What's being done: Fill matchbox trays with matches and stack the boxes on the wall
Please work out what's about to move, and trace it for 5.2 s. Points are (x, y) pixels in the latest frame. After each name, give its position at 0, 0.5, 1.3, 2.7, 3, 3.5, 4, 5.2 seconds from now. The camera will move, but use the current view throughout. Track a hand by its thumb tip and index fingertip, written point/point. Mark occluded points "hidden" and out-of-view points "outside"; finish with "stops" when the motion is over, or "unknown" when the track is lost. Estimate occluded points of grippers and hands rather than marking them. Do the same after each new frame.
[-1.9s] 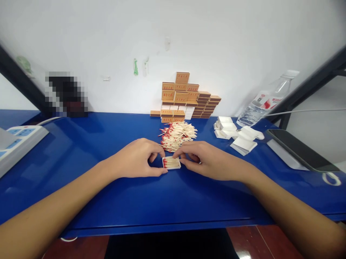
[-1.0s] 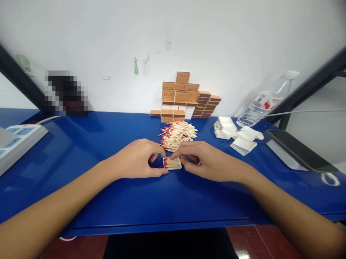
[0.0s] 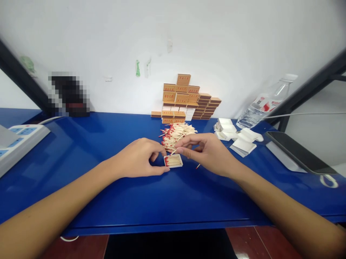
red-tipped match: (174, 152) (172, 150) (185, 152) hidden hidden hidden hidden hidden
red-tipped match: (198, 165) (198, 165) (198, 165) (198, 165) (198, 165) (175, 162) hidden hidden
right hand: (176, 150)/(176, 151) (182, 147)/(180, 149) (193, 152)/(195, 154) (178, 159)/(182, 162) (201, 166)/(199, 162) (179, 162)/(181, 163) (182, 152)/(186, 155) (179, 159)/(183, 161)

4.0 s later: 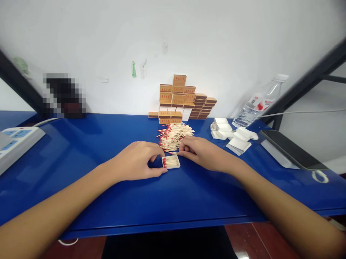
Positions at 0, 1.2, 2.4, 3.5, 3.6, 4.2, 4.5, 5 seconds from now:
red-tipped match: hidden hidden (173, 153) (167, 161) hidden hidden hidden hidden
right hand: (179, 152)/(183, 155) (176, 159)/(180, 161) (178, 153)/(181, 155) (170, 163)/(173, 165) (170, 163)/(173, 165) (172, 159)/(174, 162) (173, 160)/(173, 162) (171, 160)/(176, 163)

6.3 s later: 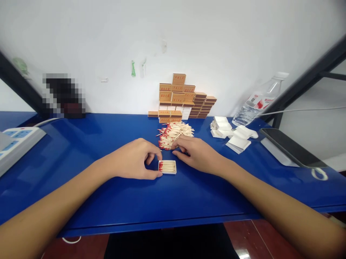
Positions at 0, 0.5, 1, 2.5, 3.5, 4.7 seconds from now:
left hand: (161, 174)/(158, 166) (162, 174)/(159, 166) (163, 166)/(160, 160) stops
right hand: (176, 151)/(173, 151) (175, 151)/(175, 151) (173, 155)/(175, 156) (171, 157)/(173, 157) (173, 158)/(177, 161) (173, 156)/(173, 157)

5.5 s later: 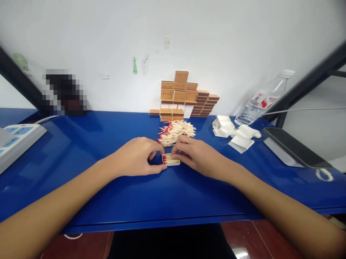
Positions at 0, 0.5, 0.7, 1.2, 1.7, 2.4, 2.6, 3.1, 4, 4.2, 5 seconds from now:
white matchbox tray with matches: (171, 160) (170, 160) (170, 161) (169, 160) (169, 160) (170, 160) (170, 160) (170, 161) (170, 145) (169, 145) (167, 139)
left hand: (165, 167)/(162, 160) (165, 166)/(162, 160) (165, 166)/(162, 160) (166, 167)/(162, 160) (165, 167)/(161, 161) (165, 166)/(162, 160) (165, 166)/(162, 160) (165, 166)/(160, 161) (164, 152)/(163, 145) (164, 151)/(163, 143) (162, 146)/(160, 139)
right hand: (174, 155)/(174, 158) (173, 158)/(172, 160) (172, 159)/(174, 162) (171, 161)/(173, 163) (169, 160)/(172, 163) (173, 159)/(176, 161) (174, 158)/(174, 160) (172, 160)/(167, 162) (228, 115)/(229, 117) (218, 102)/(220, 107) (217, 85)/(223, 92)

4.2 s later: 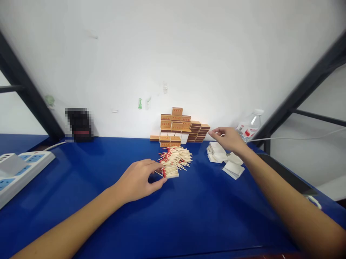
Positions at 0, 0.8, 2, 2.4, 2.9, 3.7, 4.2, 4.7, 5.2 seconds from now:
white matchbox tray with matches: (170, 172) (168, 166) (167, 163) (167, 163) (167, 160) (164, 161) (164, 161) (163, 163) hidden
orange matchbox sleeve: (205, 126) (209, 123) (181, 158) (180, 160) (181, 158) (178, 159) (177, 157) (173, 161) (164, 159)
left hand: (165, 178)/(165, 170) (164, 173)/(162, 165) (161, 170)/(162, 161) (162, 172)/(162, 163) (166, 166)/(164, 156) (164, 156)/(166, 157) (163, 157)/(165, 159) (166, 159)/(168, 157) (163, 155)/(162, 155)
right hand: (211, 131)/(213, 135) (209, 118)/(214, 124) (183, 157)/(190, 163) (183, 158)/(190, 165) (183, 156)/(189, 164) (181, 158)/(187, 166) (180, 159)/(173, 150) (172, 169)/(168, 149) (168, 174)/(171, 148)

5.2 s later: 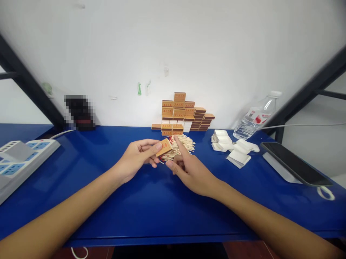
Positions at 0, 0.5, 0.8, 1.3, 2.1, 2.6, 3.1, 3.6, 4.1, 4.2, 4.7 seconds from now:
orange matchbox sleeve: (163, 147) (144, 129) (146, 127) stops
orange matchbox sleeve: (210, 116) (210, 116) (210, 116) (210, 116) (210, 116) (210, 116) (210, 115) (205, 135) (199, 140) stops
empty white matchbox tray: hidden hidden hidden hidden hidden hidden hidden hidden (217, 138) (217, 138) (198, 146)
left hand: (162, 144)/(162, 144) (148, 130)/(142, 128) (148, 132)/(144, 126) (145, 128)/(145, 124) (152, 138)/(152, 139) (156, 142)/(155, 144) (158, 143)/(152, 146) (159, 144)/(153, 147) (159, 144)/(153, 146) (158, 143)/(153, 146) (168, 159)/(160, 154)
right hand: (167, 162)/(171, 137) (182, 150)/(179, 142) (184, 148)/(181, 147) (186, 147)/(184, 150) (224, 124)/(224, 127) (211, 127)/(212, 131) (210, 112)/(212, 117) (206, 134)/(211, 140) (217, 138)/(227, 142) (217, 139)/(227, 143) (200, 150)/(202, 154)

